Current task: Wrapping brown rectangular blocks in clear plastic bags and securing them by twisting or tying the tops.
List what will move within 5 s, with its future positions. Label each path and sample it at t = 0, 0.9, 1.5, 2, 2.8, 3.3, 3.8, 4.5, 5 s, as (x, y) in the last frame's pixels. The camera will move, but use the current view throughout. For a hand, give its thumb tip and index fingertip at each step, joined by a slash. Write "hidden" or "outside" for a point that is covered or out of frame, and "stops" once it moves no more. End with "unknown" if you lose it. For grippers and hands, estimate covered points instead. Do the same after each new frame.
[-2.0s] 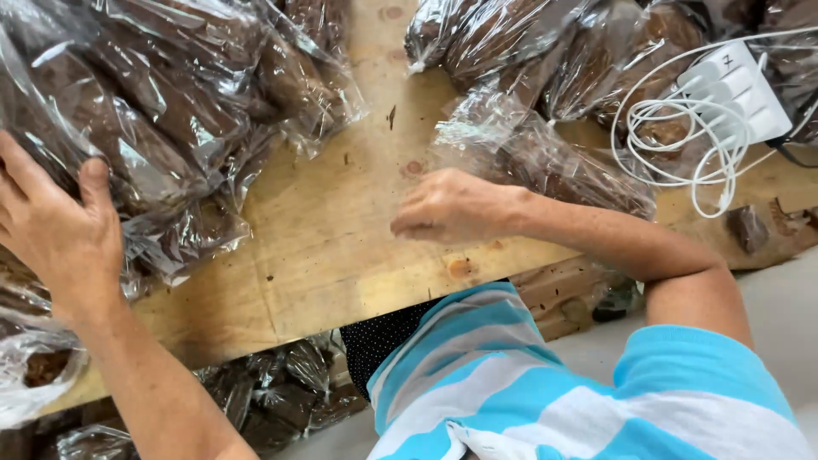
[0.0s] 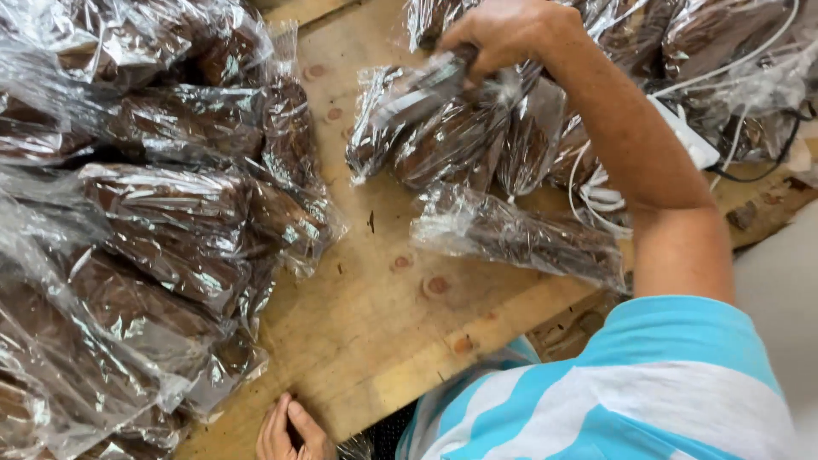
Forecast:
brown block in clear plastic bag: (424, 92) (378, 365) (413, 299) (447, 306) (334, 371) (328, 392) (339, 376) (404, 339) (402, 320)
left hand: (289, 402)/(284, 397) (390, 370)/(353, 344) (454, 325)/(396, 274) (469, 293)/(454, 274) (390, 319)/(383, 310) (401, 338)/(394, 340) (400, 310)/(401, 316) (386, 317)/(387, 315) (429, 346)/(371, 269)
right hand: (461, 80)/(438, 63) (408, 369)/(388, 330) (448, 269)/(444, 257) (467, 288)/(463, 279) (408, 309)/(402, 302) (409, 321)/(410, 318) (430, 293)/(433, 301) (422, 332)/(399, 307) (425, 295)/(413, 289)

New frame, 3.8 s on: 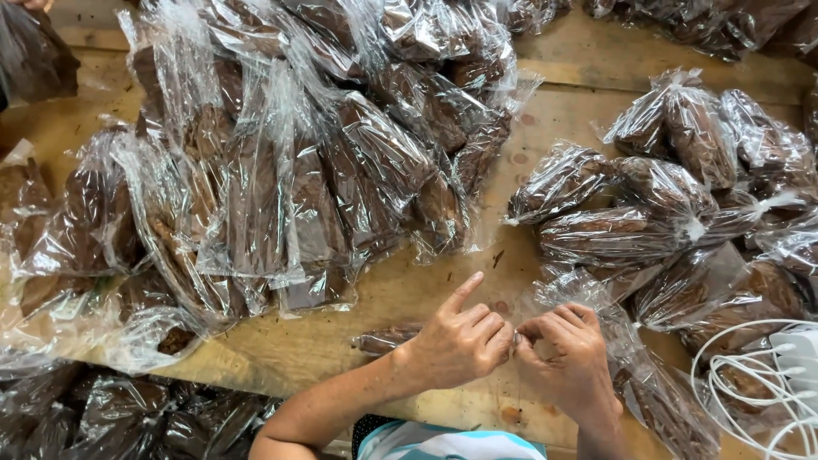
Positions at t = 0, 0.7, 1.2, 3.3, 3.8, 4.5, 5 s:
brown block in clear plastic bag: (415, 341) (491, 351) (495, 336) hidden hidden hidden hidden
brown block in clear plastic bag: (665, 189) (665, 189) (665, 189) (665, 189) (679, 182) (485, 328) (493, 325)
left hand: (504, 326)/(497, 332) (500, 322)/(502, 322) (499, 372)/(494, 281) unknown
right hand: (525, 333)/(524, 340) (499, 358)/(492, 326) (532, 330)/(524, 318) (627, 294)/(634, 286) (698, 195)/(703, 198) (507, 283)/(521, 285) (505, 314)/(500, 298)

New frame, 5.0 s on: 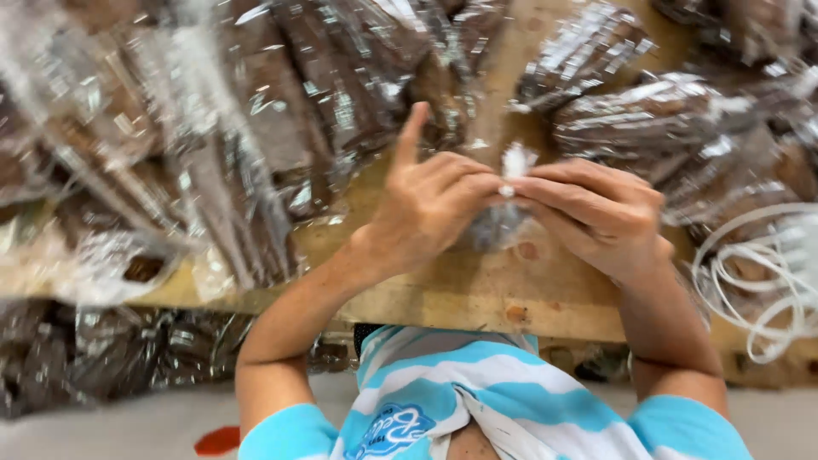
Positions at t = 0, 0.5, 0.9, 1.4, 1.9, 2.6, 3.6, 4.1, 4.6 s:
brown block in clear plastic bag: (227, 198) (227, 198) (227, 198) (217, 165) outside outside stops
brown block in clear plastic bag: (498, 220) (508, 225) (503, 227) (499, 218) (509, 217) (532, 210) (494, 228) (506, 223) (507, 226)
left hand: (501, 187)/(498, 177) (522, 207)/(515, 198) (508, 201)/(513, 194) (277, 228)/(207, 197) outside (422, 132)/(401, 70) (505, 243)/(500, 219) (498, 206)/(508, 198) (499, 188)/(505, 183)
right hand: (519, 206)/(514, 188) (536, 198)/(530, 198) (526, 197)/(530, 198) (555, 209)/(565, 201) (562, 218)/(570, 210) (557, 202)/(557, 217) (510, 225)/(517, 223) (527, 202)/(540, 216) (521, 187)/(540, 168)

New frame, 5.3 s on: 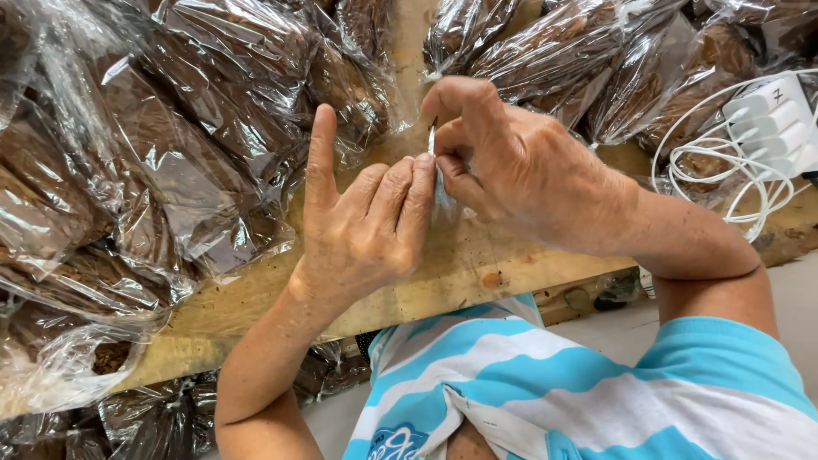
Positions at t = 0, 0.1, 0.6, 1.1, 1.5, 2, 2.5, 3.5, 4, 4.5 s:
brown block in clear plastic bag: (441, 198) (438, 198) (419, 185) (422, 184) (427, 190) (446, 237) (449, 181) (334, 169) hidden hidden
brown block in clear plastic bag: (467, 28) (467, 28) (467, 28) (467, 28) (467, 28) (467, 28) (467, 28) (467, 28) (484, 9) outside
left hand: (430, 163)/(425, 157) (431, 157)/(426, 155) (406, 158)/(406, 161) (412, 163)/(411, 152) (419, 164)/(413, 169) (449, 198)/(452, 192) (459, 219)/(414, 95) (381, 216)/(343, 159) unknown
right hand: (449, 147)/(436, 113) (452, 154)/(440, 103) (433, 155)/(434, 132) (442, 166)/(464, 128) (437, 172)/(453, 122) (453, 191)/(462, 137) (437, 127)/(427, 109) (480, 111)/(477, 78) (485, 192)/(474, 186) (485, 44)/(464, 26)

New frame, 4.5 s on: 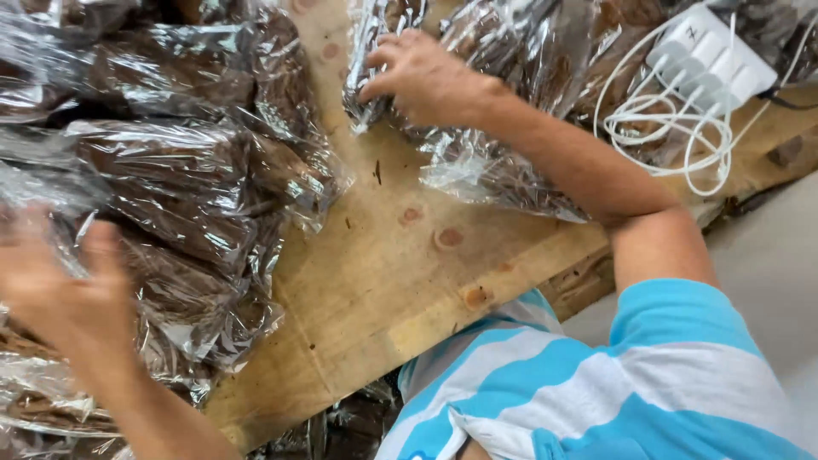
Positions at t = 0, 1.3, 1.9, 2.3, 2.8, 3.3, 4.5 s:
brown block in clear plastic bag: (380, 57) (321, 287) (340, 288) (351, 276) (331, 318) (327, 308) (305, 296)
left hand: (79, 211)/(23, 229) (302, 265)/(281, 261) (316, 270)/(317, 259) (319, 264)/(317, 255) (306, 288)/(319, 281) (284, 315)/(295, 301) (331, 303)/(288, 246)
right hand: (387, 104)/(363, 95) (324, 255)/(298, 250) (330, 261)/(334, 255) (330, 254)/(327, 246) (340, 264)/(347, 267) (334, 246)/(330, 245) (310, 267)/(260, 239)

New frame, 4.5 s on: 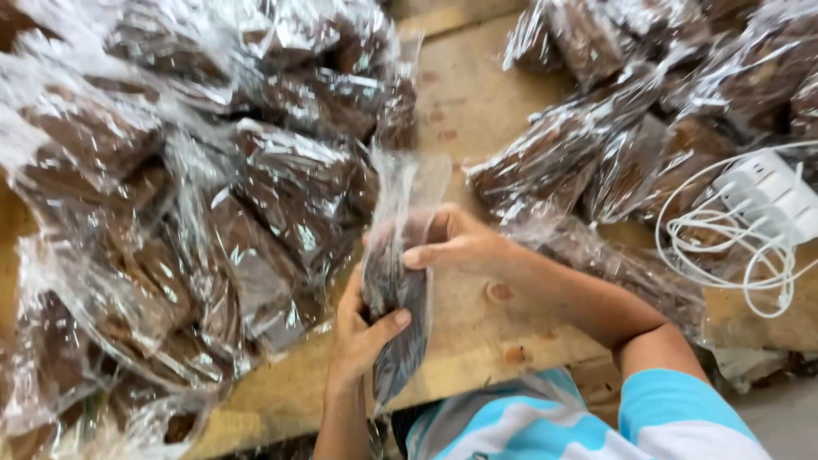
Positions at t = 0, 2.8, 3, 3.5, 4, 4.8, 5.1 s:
brown block in clear plastic bag: (588, 41) hidden (472, 86) (395, 251) (409, 270) (432, 271) (433, 270)
left hand: (406, 311)/(379, 255) (292, 318)/(292, 311) (322, 248)/(307, 231) (411, 243)/(382, 210) (421, 261)/(395, 237) (421, 249)/(424, 239) (419, 247)/(429, 237)
right hand: (416, 266)/(383, 234) (535, 37)/(530, 59) (468, 102)/(468, 56) (447, 237)/(407, 180) (421, 238)/(423, 221) (435, 244)/(430, 238) (429, 239)/(438, 241)

